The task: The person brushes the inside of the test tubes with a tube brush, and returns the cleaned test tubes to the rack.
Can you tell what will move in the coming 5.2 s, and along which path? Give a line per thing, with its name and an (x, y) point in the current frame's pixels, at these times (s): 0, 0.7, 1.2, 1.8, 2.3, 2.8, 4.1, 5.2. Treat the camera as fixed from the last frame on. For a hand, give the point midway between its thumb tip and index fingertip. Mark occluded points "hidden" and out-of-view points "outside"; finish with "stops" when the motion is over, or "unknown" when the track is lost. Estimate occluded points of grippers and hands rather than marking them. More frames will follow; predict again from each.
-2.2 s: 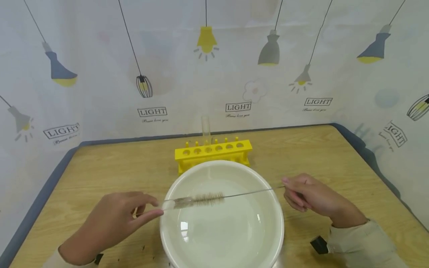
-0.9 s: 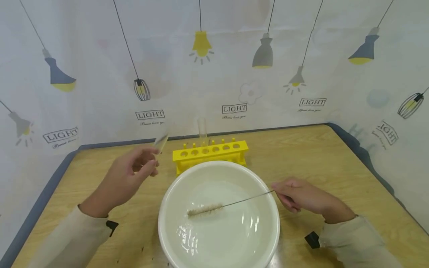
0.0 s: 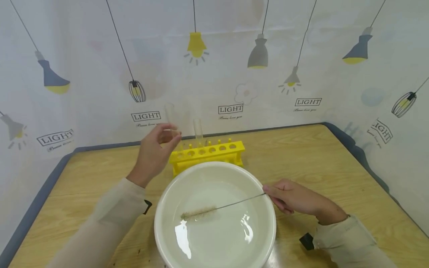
clear glass test tube: (172, 127) (177, 140) (177, 141) hidden hidden (175, 140) stops
clear glass test tube: (198, 136) (198, 136) (198, 136) (198, 136) (199, 136) (199, 134) (170, 175) (167, 206)
left hand: (183, 133) (184, 146) (183, 145) (191, 123) (199, 124) (199, 121) (177, 168) (192, 195)
right hand: (271, 194) (271, 194) (271, 194) (270, 194) (270, 193) (269, 193) (263, 192) (265, 182)

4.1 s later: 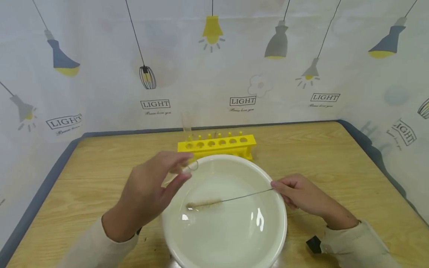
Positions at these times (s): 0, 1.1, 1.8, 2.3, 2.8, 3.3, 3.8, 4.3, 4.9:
wire tube brush with tan bristles: (235, 198) (236, 194) (242, 189) (243, 188) (248, 187) (260, 174) (267, 170) stops
clear glass test tube: (184, 170) (177, 199) (177, 193) stops
left hand: (192, 163) (202, 189) (205, 183) (201, 182) stops
right hand: (275, 190) (277, 180) (280, 175) (281, 174) (288, 171) (306, 162) (317, 157) stops

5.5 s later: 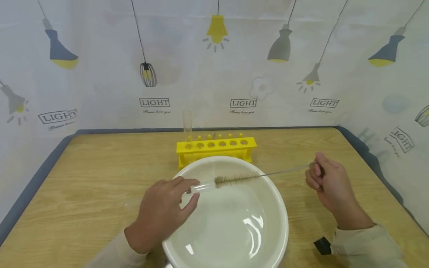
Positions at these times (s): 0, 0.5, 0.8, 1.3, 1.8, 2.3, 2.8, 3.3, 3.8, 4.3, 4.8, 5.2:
wire tube brush with tan bristles: (267, 174) (264, 174) (264, 176) (263, 175) (255, 180) (245, 186) (240, 189) (236, 189) (232, 188) (228, 192) (225, 191) (228, 193)
right hand: (314, 161) (313, 163) (313, 162) (311, 164) (299, 171) (294, 176) (291, 181) (285, 183) (281, 184) (278, 188) stops

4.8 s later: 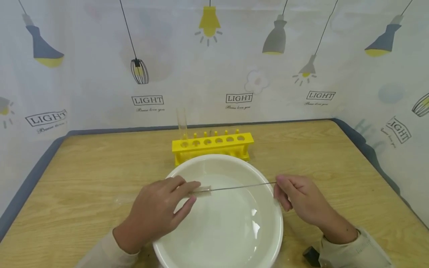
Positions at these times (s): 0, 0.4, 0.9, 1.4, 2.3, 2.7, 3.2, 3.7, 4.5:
wire tube brush with tan bristles: (223, 189) (226, 191) (226, 187) (224, 186) (218, 189) (213, 192) (211, 197) (211, 194) (210, 193)
right hand: (275, 185) (277, 185) (284, 181) (280, 183) (272, 188) (268, 193) (268, 196) (267, 196) (263, 197)

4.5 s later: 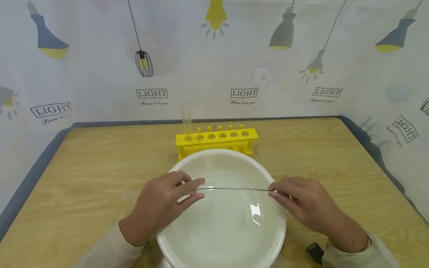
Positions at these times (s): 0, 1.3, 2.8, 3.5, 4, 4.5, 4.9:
wire tube brush with tan bristles: (214, 188) (211, 195) (213, 197) stops
right hand: (267, 194) (261, 203) (268, 207) (265, 201) (262, 201) (269, 200) (273, 200)

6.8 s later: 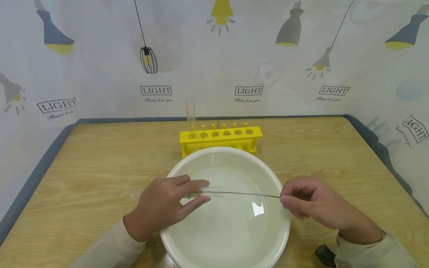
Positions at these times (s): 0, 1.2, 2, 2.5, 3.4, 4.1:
wire tube brush with tan bristles: (227, 192) (224, 187) (228, 186) (233, 186) (226, 193) (224, 188)
clear glass test tube: (176, 193) (173, 189) (173, 189) (175, 189) (164, 192) (160, 194)
left hand: (210, 190) (209, 186) (208, 185) (209, 185) (202, 188) (197, 191)
right hand: (280, 198) (271, 195) (283, 189) (290, 184) (278, 193) (278, 186)

